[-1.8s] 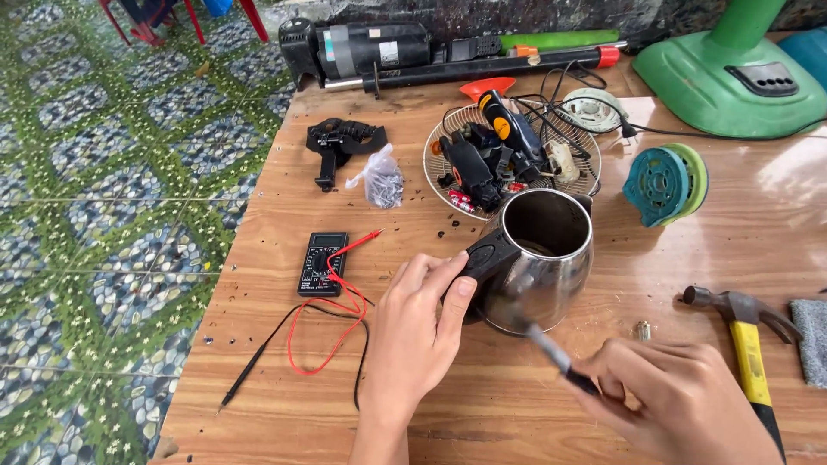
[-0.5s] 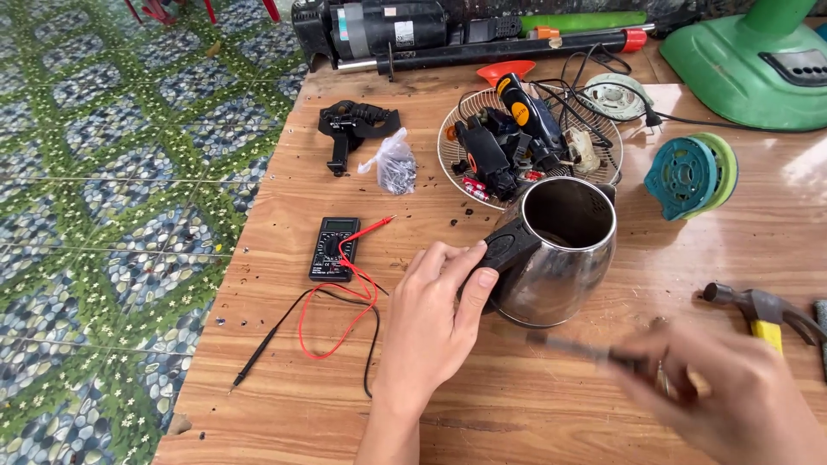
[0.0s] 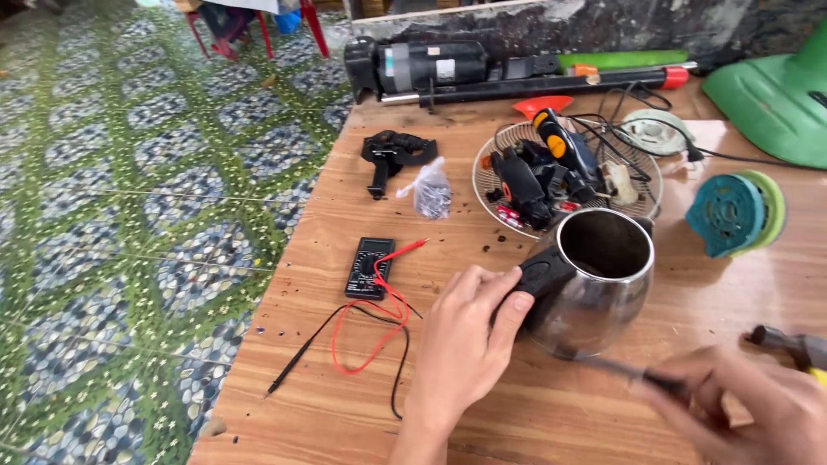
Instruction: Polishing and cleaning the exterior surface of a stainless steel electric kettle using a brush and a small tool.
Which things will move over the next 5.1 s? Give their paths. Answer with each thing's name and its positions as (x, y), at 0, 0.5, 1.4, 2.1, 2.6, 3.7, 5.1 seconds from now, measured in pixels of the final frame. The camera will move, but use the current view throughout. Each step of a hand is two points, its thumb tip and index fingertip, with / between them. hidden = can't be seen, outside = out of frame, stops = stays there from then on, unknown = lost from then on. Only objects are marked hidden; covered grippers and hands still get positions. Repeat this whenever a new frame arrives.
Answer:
small black-handled wire brush: (636, 375) (646, 372) (622, 371) (661, 332) (613, 338) (686, 326) (693, 323)
right hand: (638, 385)/(657, 381) (652, 389)/(665, 378) (643, 375)/(654, 348) (688, 363)/(712, 345) (617, 369)/(636, 347) (712, 344)/(711, 322) (749, 341)/(746, 327)

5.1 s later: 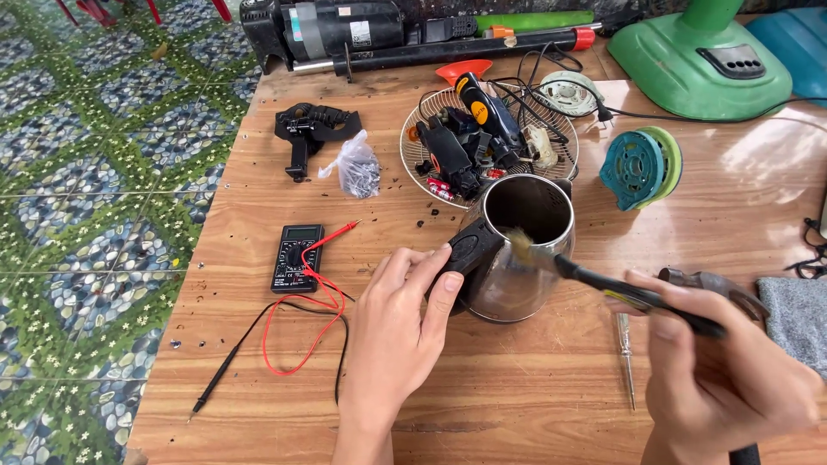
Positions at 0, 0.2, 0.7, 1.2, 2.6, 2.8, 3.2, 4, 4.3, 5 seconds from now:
small black-handled wire brush: (612, 285) (610, 284) (584, 287) (542, 295) (562, 304) (563, 312) (579, 310) (572, 320) (564, 316) (584, 346)
right hand: (660, 297)/(657, 283) (652, 293)/(657, 279) (624, 300)/(630, 282) (556, 301)/(557, 283) (570, 321)/(560, 298) (569, 327)/(567, 303) (597, 319)/(594, 300) (593, 329)/(590, 308) (587, 348)/(583, 324) (601, 355)/(651, 355)

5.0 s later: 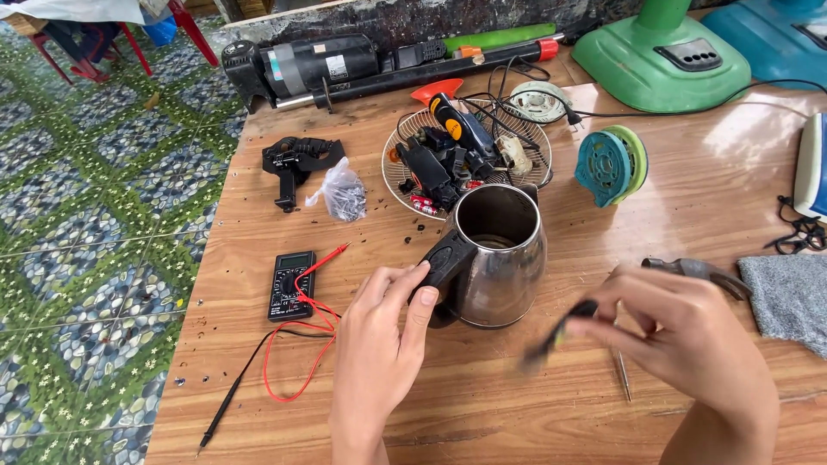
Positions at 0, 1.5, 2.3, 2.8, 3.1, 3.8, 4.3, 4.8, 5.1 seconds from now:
small black-handled wire brush: (557, 335) (532, 286) (567, 268) (561, 270) (544, 275) (534, 277) (524, 276) (550, 282) (555, 281)
right hand: (573, 342)/(617, 337) (554, 295)/(569, 279) (590, 268)/(610, 251) (583, 276)/(607, 260) (576, 280)/(597, 270) (554, 293)/(564, 273) (542, 293)/(551, 272) (553, 294)/(566, 273) (569, 301)/(586, 286)

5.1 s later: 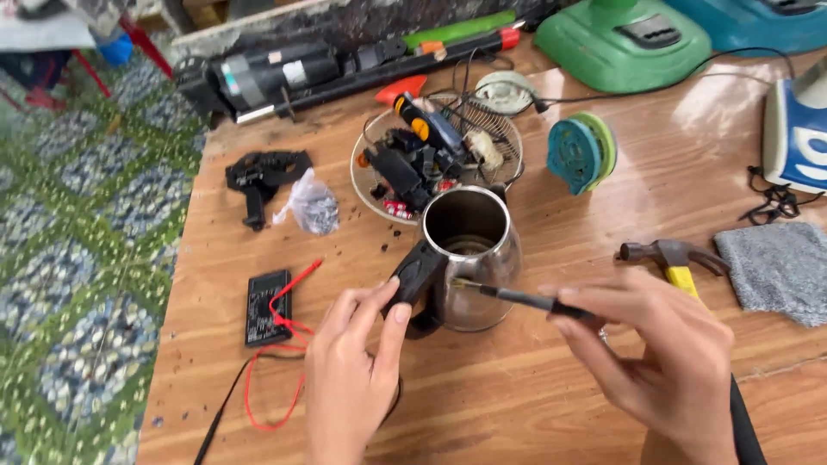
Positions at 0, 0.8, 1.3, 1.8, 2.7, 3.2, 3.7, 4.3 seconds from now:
small black-handled wire brush: (527, 298) (524, 292) (536, 292) (525, 297) (517, 298) (509, 298) (540, 290) (516, 298)
right hand: (543, 317)/(558, 301) (546, 302)/(560, 287) (559, 303)/(567, 281) (555, 303)/(572, 285) (547, 297)/(556, 277) (546, 308)/(559, 290) (559, 299)/(568, 274) (547, 304)/(546, 280)

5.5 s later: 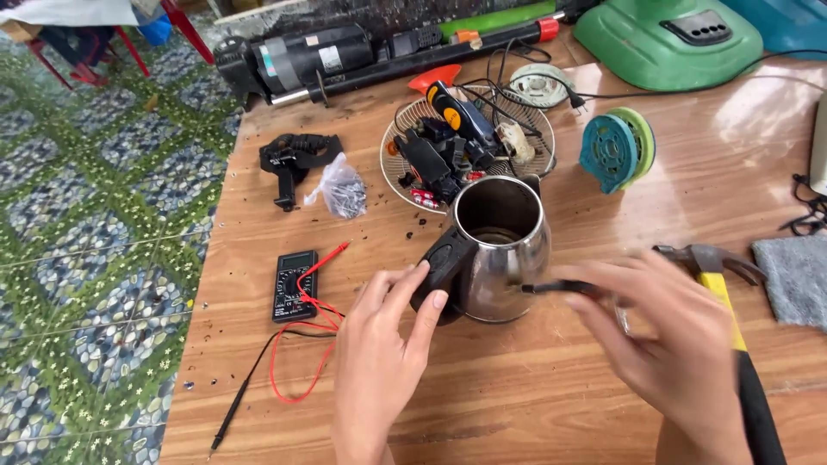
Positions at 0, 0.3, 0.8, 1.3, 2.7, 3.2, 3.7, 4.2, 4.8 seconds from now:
small black-handled wire brush: (553, 287) (559, 288) (560, 287) (541, 286) (530, 294) (548, 294) (546, 279) (550, 279) (545, 287)
right hand: (562, 299)/(572, 277) (578, 301)/(593, 284) (590, 289)/(607, 275) (576, 285)/(581, 266) (560, 288)/(560, 269) (567, 289)/(569, 274) (567, 281)/(565, 261) (570, 278)/(562, 258) (572, 279)/(570, 261)

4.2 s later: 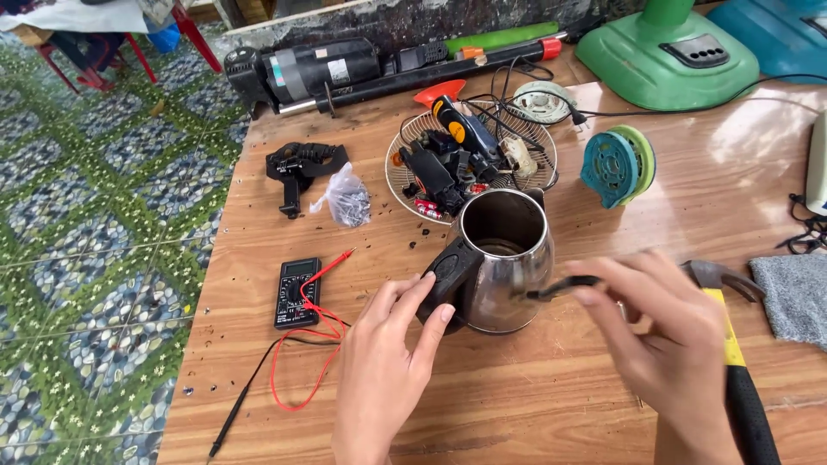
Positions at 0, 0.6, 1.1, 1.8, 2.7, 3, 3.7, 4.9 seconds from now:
small black-handled wire brush: (556, 288) (550, 296) (549, 306) (539, 324) (539, 307) (530, 346) (545, 299) (509, 303)
right hand: (575, 288)/(567, 268) (577, 288)/(575, 271) (555, 298)/(554, 272) (560, 312)/(566, 292) (558, 322)/(560, 302) (554, 335)/(560, 315) (565, 309)/(571, 292) (528, 300)/(531, 283)

